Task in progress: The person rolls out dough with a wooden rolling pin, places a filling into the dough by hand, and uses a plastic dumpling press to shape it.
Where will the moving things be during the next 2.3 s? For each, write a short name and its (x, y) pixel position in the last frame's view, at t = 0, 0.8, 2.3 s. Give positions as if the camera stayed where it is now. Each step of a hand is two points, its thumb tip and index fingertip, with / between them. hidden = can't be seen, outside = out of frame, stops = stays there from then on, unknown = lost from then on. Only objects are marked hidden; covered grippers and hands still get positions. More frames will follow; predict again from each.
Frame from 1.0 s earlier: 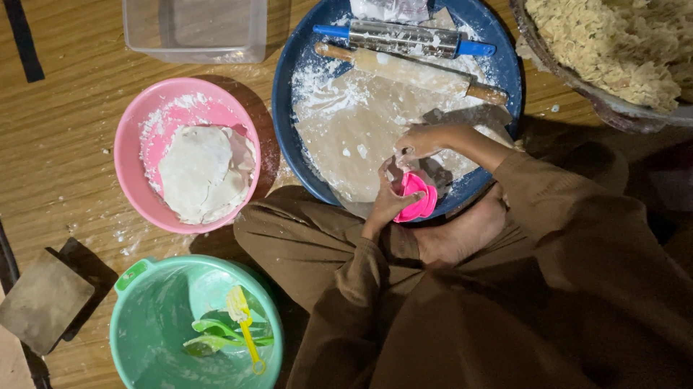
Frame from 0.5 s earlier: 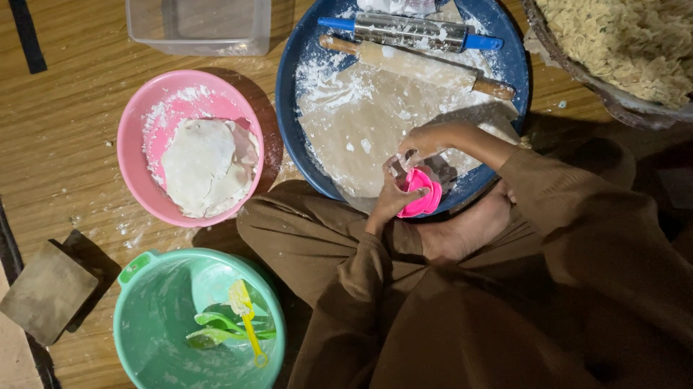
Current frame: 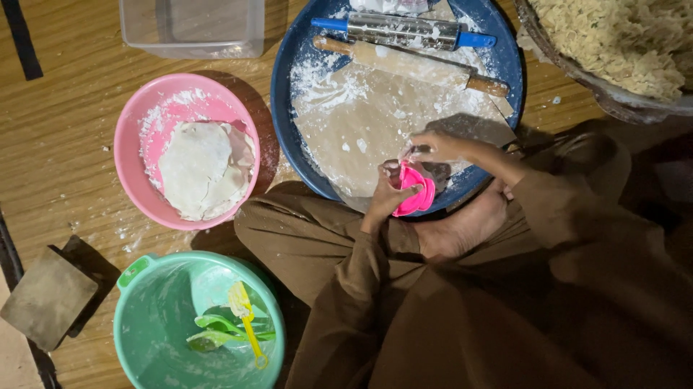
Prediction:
pink plastic dumpling press: (414, 189) (412, 192) (384, 181)
left hand: (418, 188)/(393, 167) (418, 187)/(395, 172) (387, 164)/(379, 173)
right hand: (415, 159)/(413, 152) (415, 168)/(415, 162) (401, 188)/(401, 170)

